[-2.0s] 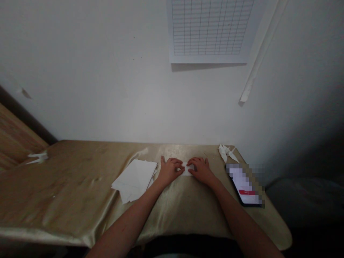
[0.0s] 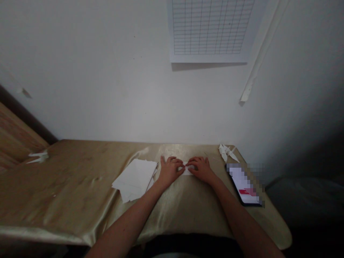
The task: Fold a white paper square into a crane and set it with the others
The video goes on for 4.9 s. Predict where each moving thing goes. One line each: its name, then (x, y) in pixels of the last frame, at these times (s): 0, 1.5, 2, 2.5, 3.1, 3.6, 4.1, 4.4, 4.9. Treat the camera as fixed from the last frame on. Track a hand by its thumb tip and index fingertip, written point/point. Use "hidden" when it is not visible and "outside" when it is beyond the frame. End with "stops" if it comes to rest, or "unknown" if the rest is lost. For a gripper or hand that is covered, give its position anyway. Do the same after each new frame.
left hand: (184, 169)/(185, 168) (187, 171)/(185, 169) (182, 169)/(184, 167) (181, 169)/(184, 165) (181, 167)/(184, 167) (185, 172)/(184, 167) (188, 179)/(185, 166) (189, 181)/(184, 168) (186, 175)/(183, 166)
right hand: (190, 169)/(186, 167) (193, 172)/(186, 166) (196, 175)/(188, 167) (199, 173)/(188, 168) (192, 172)/(187, 164) stops

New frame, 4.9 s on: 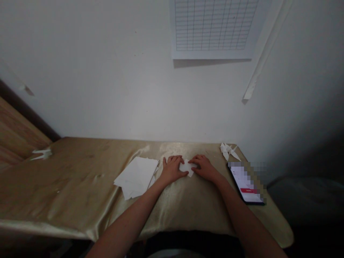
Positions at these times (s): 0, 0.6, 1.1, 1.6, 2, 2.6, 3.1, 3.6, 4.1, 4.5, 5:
small folded white paper square: (188, 167) (188, 167) (188, 167) (188, 167) (188, 167) (188, 167) (188, 167) (188, 168) (188, 168) (199, 157) (191, 162)
left hand: (187, 173)/(184, 164) (184, 165)/(184, 164) (182, 164)/(185, 163) (186, 171)/(185, 163) (189, 177)/(186, 164) (186, 170)/(184, 163) (182, 163)/(185, 161) (186, 168)/(187, 160) (186, 169)/(185, 159) (186, 165)/(184, 153) (182, 163)/(183, 156)
right hand: (193, 169)/(188, 163) (193, 169)/(189, 163) (193, 169)/(189, 163) (193, 169)/(188, 163) (193, 169)/(189, 163) (194, 168)/(188, 163) (194, 167)/(189, 163) (192, 166)/(190, 162) (192, 166)/(193, 163) (198, 156)/(198, 156) (190, 168)/(192, 166)

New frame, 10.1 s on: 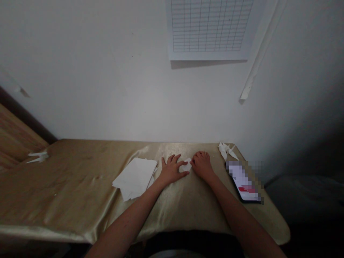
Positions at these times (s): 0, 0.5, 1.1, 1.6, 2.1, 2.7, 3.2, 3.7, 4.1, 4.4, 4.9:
right hand: (191, 162)/(193, 160) (191, 162)/(192, 160) (193, 162)/(194, 161) (195, 161)/(194, 161) (194, 164)/(194, 161) (192, 167)/(194, 161) (188, 171)/(193, 161) (191, 166)/(193, 161) (193, 165)/(193, 161) (193, 163)/(192, 161) (193, 161)/(193, 161)

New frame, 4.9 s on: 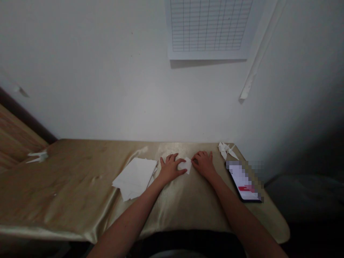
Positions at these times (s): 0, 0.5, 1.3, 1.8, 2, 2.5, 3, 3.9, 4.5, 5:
right hand: (192, 161)/(193, 161) (191, 167)/(191, 159) (190, 168)/(191, 160) (192, 161)/(191, 160) (193, 160)/(191, 160) (193, 159)/(191, 160) (192, 161)/(191, 160) (191, 169)/(191, 160) (189, 175)/(191, 160) (188, 176)/(189, 159)

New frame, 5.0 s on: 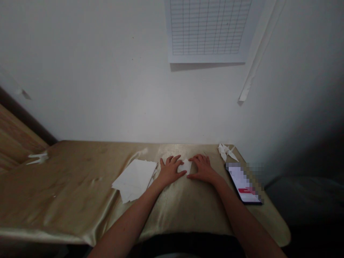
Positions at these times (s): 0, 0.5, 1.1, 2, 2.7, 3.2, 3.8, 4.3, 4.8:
right hand: (188, 177)/(189, 161) (194, 173)/(188, 163) (195, 169)/(188, 166) (191, 166)/(190, 167) stops

